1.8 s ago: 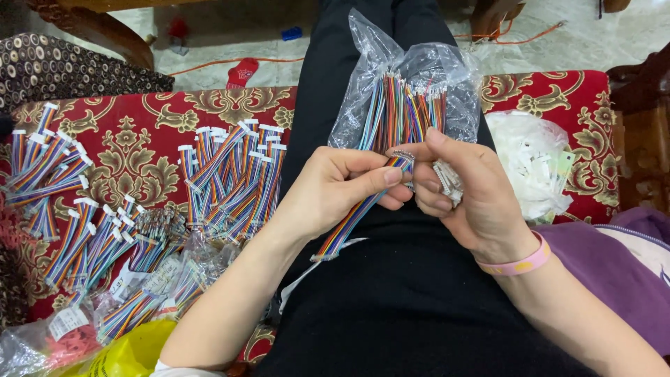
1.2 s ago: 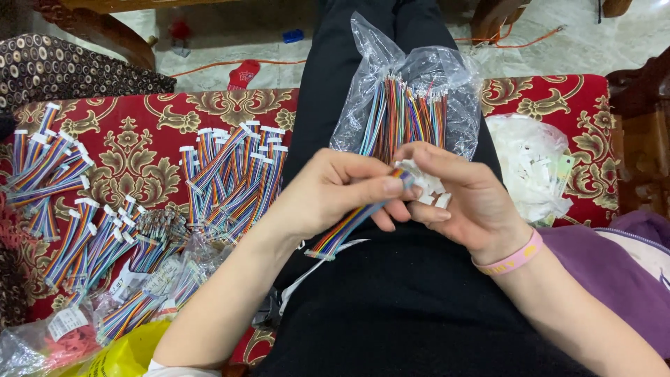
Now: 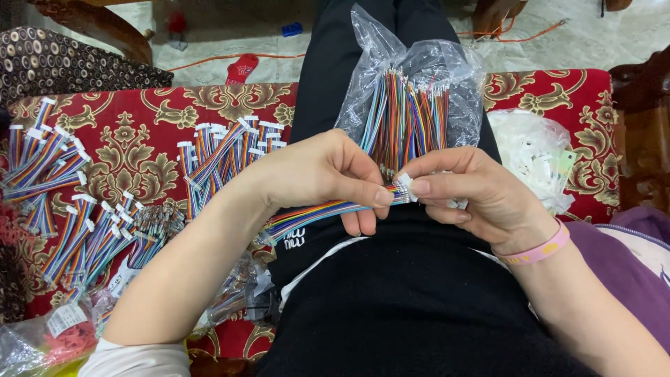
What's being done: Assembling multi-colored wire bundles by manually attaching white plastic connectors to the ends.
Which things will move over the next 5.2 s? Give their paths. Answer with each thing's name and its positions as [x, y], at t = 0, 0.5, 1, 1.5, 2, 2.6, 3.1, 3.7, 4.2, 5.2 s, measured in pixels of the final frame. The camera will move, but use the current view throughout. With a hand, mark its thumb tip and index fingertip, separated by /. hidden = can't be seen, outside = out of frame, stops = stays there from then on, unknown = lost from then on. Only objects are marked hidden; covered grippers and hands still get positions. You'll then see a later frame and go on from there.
rainbow ribbon wire bundle: [331, 209] [328, 211] [326, 214] [324, 218] [324, 219] [328, 218] [337, 224] [342, 227] stops
single white plastic connector: [406, 187] [401, 192] [401, 196] [397, 199] [399, 204] [408, 195] [420, 203] [420, 196] [411, 202] [410, 197]
handful of white connectors: [453, 201] [442, 183] [439, 185] [436, 188] [436, 192] [445, 210] [447, 214] [443, 211] [441, 212] [434, 215]
left hand: [388, 202]/[382, 215] [388, 204]/[379, 218] [383, 207]/[377, 222] [385, 216]/[370, 228] [383, 213]/[376, 228] [384, 206]/[381, 218] [389, 202]/[396, 209] [392, 201]/[398, 204] [389, 200]/[396, 203] [386, 197]/[395, 205]
right hand: [415, 190]/[400, 182] [410, 193]/[396, 184] [412, 196]/[396, 188] [405, 198]/[391, 191] [409, 205]/[395, 195] [409, 194]/[395, 180] [408, 185]/[402, 190] [410, 172]/[401, 186] [405, 182]/[395, 187] [407, 171]/[394, 199]

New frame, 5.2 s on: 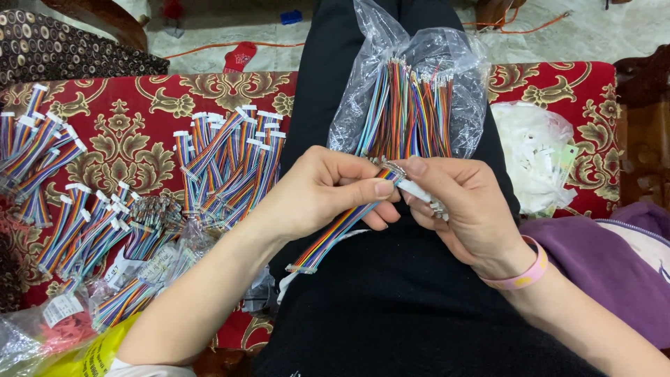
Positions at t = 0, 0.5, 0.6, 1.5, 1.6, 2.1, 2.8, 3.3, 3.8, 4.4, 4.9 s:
rainbow ribbon wire bundle: [343, 222] [338, 210] [341, 218] [350, 200] [352, 200] [343, 218] [324, 213] [323, 212] [326, 214] [342, 197] [345, 205]
single white plastic connector: [414, 190] [393, 167] [399, 179] [392, 183] [395, 189] [395, 192] [399, 194] [397, 194] [392, 197] [397, 190] [392, 195]
handful of white connectors: [439, 208] [433, 192] [436, 198] [430, 192] [430, 189] [434, 194] [441, 188] [440, 188] [436, 187] [441, 188] [431, 196]
left hand: [390, 189]/[398, 198] [380, 178]/[390, 183] [387, 193]/[394, 200] [392, 208]/[400, 211] [394, 215]/[394, 225] [387, 212]/[394, 218] [382, 207]/[376, 217] [383, 205]/[373, 216] [380, 209]/[371, 219] [384, 203]/[378, 219] [381, 195]/[369, 216]
right hand: [411, 163]/[398, 191] [417, 157]/[385, 156] [410, 175]/[382, 161] [403, 202]/[386, 184] [406, 206]/[394, 190] [398, 209]/[386, 186] [407, 200]/[393, 187] [407, 200]/[397, 184] [398, 199]/[392, 187] [401, 192]/[397, 185] [391, 198]/[390, 196]

